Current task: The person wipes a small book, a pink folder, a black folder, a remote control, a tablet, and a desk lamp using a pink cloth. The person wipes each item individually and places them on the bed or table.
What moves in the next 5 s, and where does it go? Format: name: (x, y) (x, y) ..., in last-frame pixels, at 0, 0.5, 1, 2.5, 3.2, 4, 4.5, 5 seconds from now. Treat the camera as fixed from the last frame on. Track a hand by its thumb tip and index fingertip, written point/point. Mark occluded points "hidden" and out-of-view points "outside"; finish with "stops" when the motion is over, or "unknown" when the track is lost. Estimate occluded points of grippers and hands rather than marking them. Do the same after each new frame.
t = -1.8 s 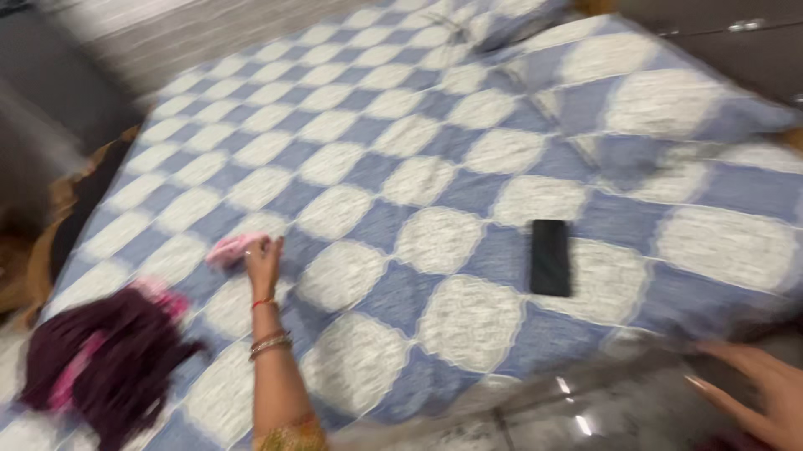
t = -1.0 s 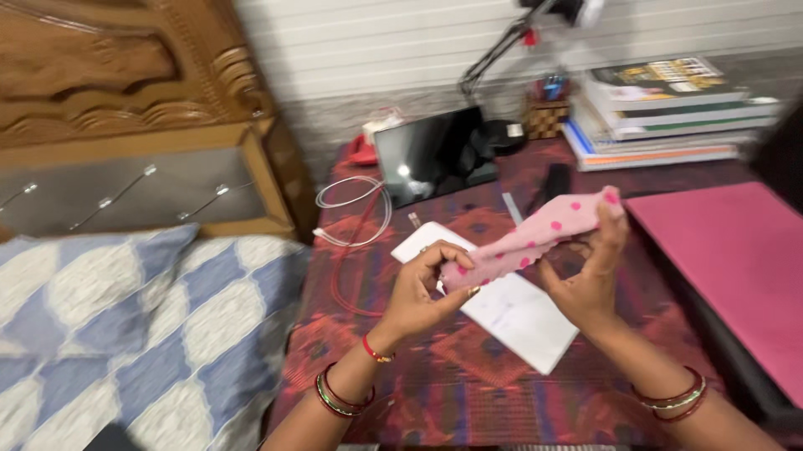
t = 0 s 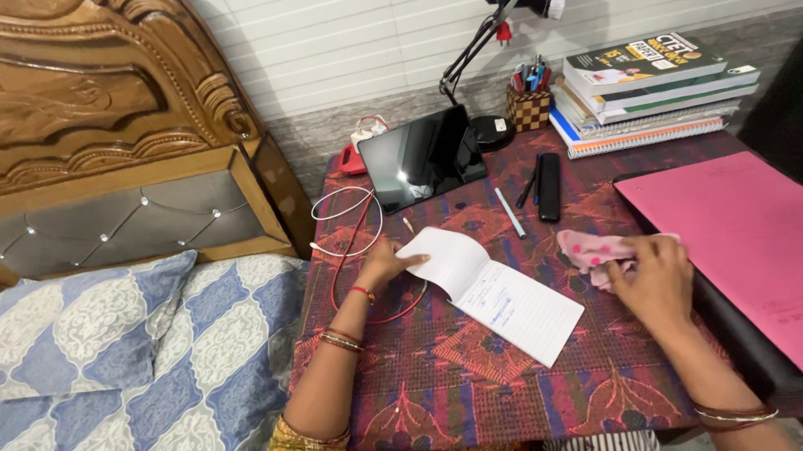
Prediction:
small cream-covered notebook: (502, 298) (530, 311) (517, 323) stops
pale blue pen: (509, 212) (509, 212) (503, 202) (565, 144) (529, 178) (527, 147) (524, 153) (557, 73)
black pen: (527, 187) (527, 187) (527, 187) (527, 187) (476, 206) (520, 153) (516, 164) (558, 73)
left hand: (424, 260)/(405, 261) (495, 346)/(509, 281) (478, 286)/(474, 253) (509, 197)/(507, 187) (473, 177)/(477, 177) (509, 181)/(512, 191) (508, 188)/(505, 186) (503, 185)/(503, 177)
right hand: (616, 268)/(631, 241) (589, 269)/(586, 204) (501, 219)/(508, 192) (560, 152)/(560, 151) (517, 174)/(524, 166) (513, 146)/(514, 156) (508, 162)/(505, 164) (541, 72)/(548, 70)

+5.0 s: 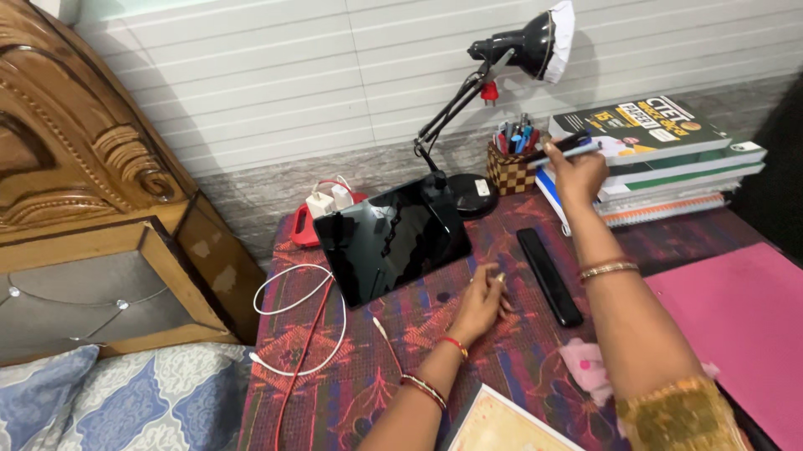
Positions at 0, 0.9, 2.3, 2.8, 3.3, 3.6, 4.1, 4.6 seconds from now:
pink polka-dot cloth: (590, 368) (590, 368) (590, 368) (631, 394) (524, 393) outside (557, 408) (677, 389)
small cream-covered notebook: (508, 427) (508, 427) (541, 434) outside (525, 449) outside outside (497, 345)
pale blue pen: (567, 154) (513, 137) hidden hidden hidden hidden hidden hidden
black pen: (561, 145) (508, 136) hidden hidden hidden hidden hidden hidden
red charging cable: (307, 370) (307, 370) (265, 394) (257, 422) stops
left hand: (501, 281)/(499, 268) (497, 277)/(496, 260) (346, 348)/(332, 316) outside/(495, 399) outside/(480, 401) outside/(492, 397) outside/(513, 418) (451, 401)/(458, 382)
right hand: (545, 148)/(553, 146) (511, 134)/(514, 117) (520, 448)/(518, 407) (633, 388)/(657, 379) (497, 423)/(497, 407) outside/(549, 447) (596, 419)/(600, 416) (691, 383)/(709, 352)

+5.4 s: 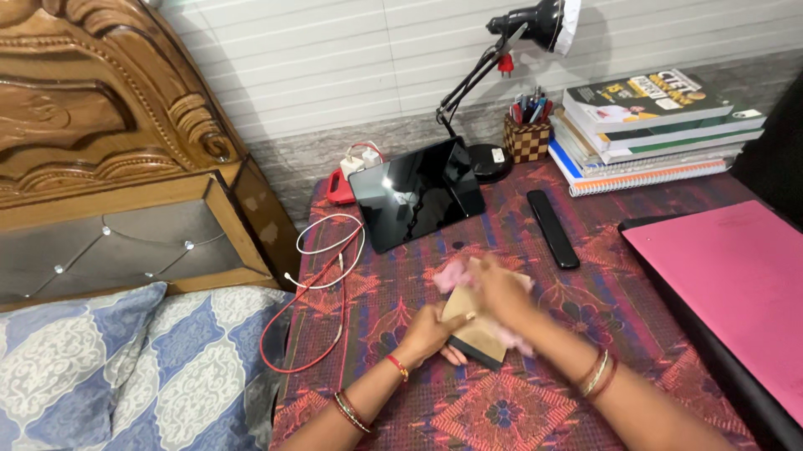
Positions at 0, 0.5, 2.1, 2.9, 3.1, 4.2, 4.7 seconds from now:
pink polka-dot cloth: (477, 291) (550, 241) hidden hidden (499, 263) hidden (506, 271)
small cream-covered notebook: (483, 321) (490, 302) (183, 393) stops
black smartphone: outside outside outside (170, 372) (203, 304) (214, 299) (216, 305)
left hand: (464, 309)/(465, 321) (461, 332)/(470, 311) (184, 432)/(147, 429) (206, 383)/(164, 375) (230, 323)/(200, 286) (221, 309)/(225, 291) (416, 251)/(417, 240)
right hand: (471, 271)/(475, 263) (556, 225)/(564, 220) unknown

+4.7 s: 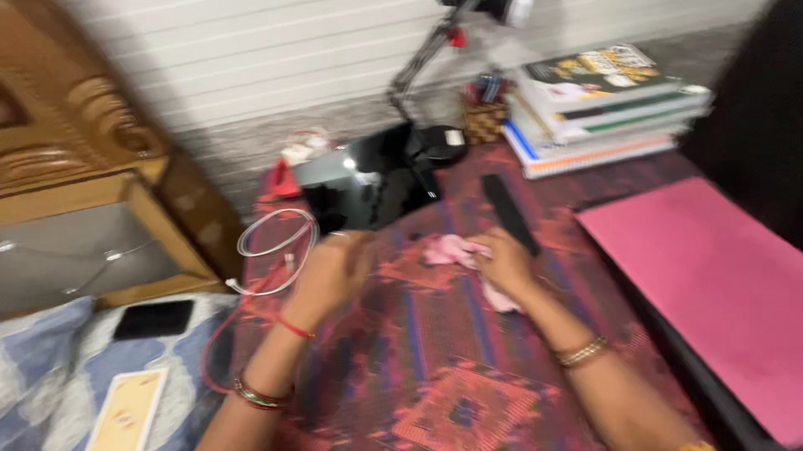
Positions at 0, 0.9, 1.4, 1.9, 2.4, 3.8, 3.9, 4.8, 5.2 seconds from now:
pink polka-dot cloth: (467, 261) (473, 262) (556, 224) (372, 267) (423, 233) (551, 299) (546, 299) (357, 265) (467, 335)
pink folder with papers: (709, 288) (657, 268) (440, 330) (430, 337) (428, 341) (414, 305) (419, 329) (420, 322) (422, 320)
left hand: (367, 249)/(368, 236) (542, 214)/(541, 205) (334, 281)/(339, 276) (329, 272)/(329, 284) (325, 269)/(326, 282) (397, 327)/(423, 301) (399, 355)/(423, 330) (393, 370)/(423, 351) (393, 356)/(405, 332)
right hand: (478, 257)/(472, 243) (498, 246)/(491, 232) (568, 211)/(553, 203) (374, 272)/(366, 254) (412, 248)/(409, 235) (551, 262)/(543, 245) (555, 260)/(548, 242) (365, 277)/(334, 267) (446, 343)/(425, 312)

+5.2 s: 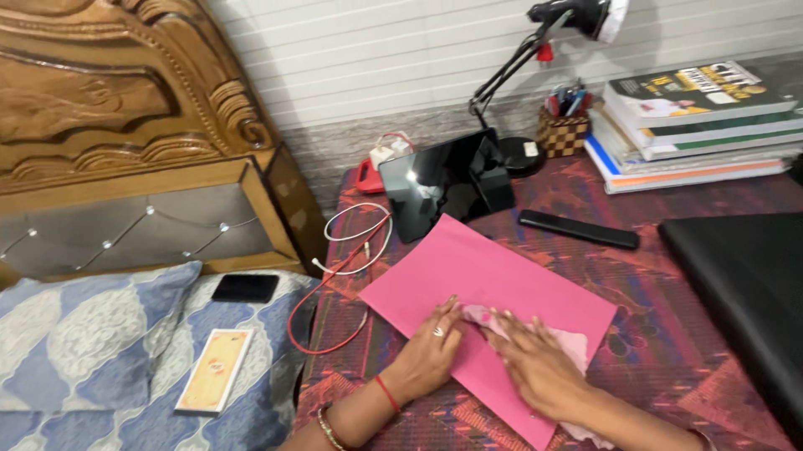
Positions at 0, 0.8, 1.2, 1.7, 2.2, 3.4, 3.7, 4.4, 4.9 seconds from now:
pink polka-dot cloth: (533, 341) (674, 326) (589, 380) (537, 246) (627, 277) (618, 294) (618, 294) (618, 294) (600, 232)
pink folder with papers: (489, 319) (496, 272) (499, 326) (509, 323) (511, 323) (482, 323) (481, 322) (467, 322) (510, 326)
left hand: (457, 353)/(471, 332) (427, 251)/(430, 249) (434, 288)/(439, 286) (429, 287)/(429, 283) outside/(565, 361) (400, 364)/(379, 343) (396, 358)/(366, 335) (422, 369)/(411, 365) (519, 427)/(495, 359)
right hand: (509, 349)/(490, 317) (638, 259)/(629, 242) (514, 375)/(487, 359) (514, 249)/(506, 227) (599, 245)/(591, 225) (548, 292)/(551, 278) (541, 310)/(537, 262) (473, 382)/(453, 327) (598, 273)/(595, 247)

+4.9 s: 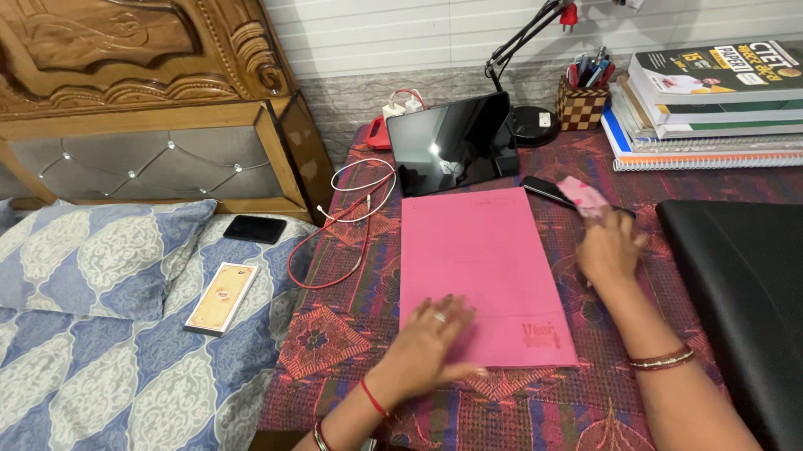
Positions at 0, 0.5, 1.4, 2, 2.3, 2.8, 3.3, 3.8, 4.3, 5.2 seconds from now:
pink polka-dot cloth: (586, 198) (607, 231) (599, 220) (594, 213) (729, 238) outside outside (468, 305) (449, 238) (517, 223)
pink folder with papers: (481, 276) (478, 280) (147, 340) (166, 355) stops
black leather folder: (743, 307) (743, 307) (743, 307) (743, 307) (743, 307) outside (776, 301) (496, 288) (494, 300) (495, 304)
left hand: (478, 367)/(464, 305) (427, 281)/(418, 267) (146, 383)/(122, 372) (202, 310)/(160, 300) (475, 279)/(473, 247) (747, 317)/(724, 314) (695, 277)/(692, 268) (438, 281)/(451, 283) (384, 251)/(389, 240) (387, 256)/(405, 248)
right hand: (583, 242)/(585, 217) (526, 250)/(535, 238) (492, 258)/(489, 252) (575, 238)/(575, 220) (740, 232)/(741, 225) outside outside (497, 354)/(492, 319) (468, 286)/(449, 274) (539, 253)/(518, 239)

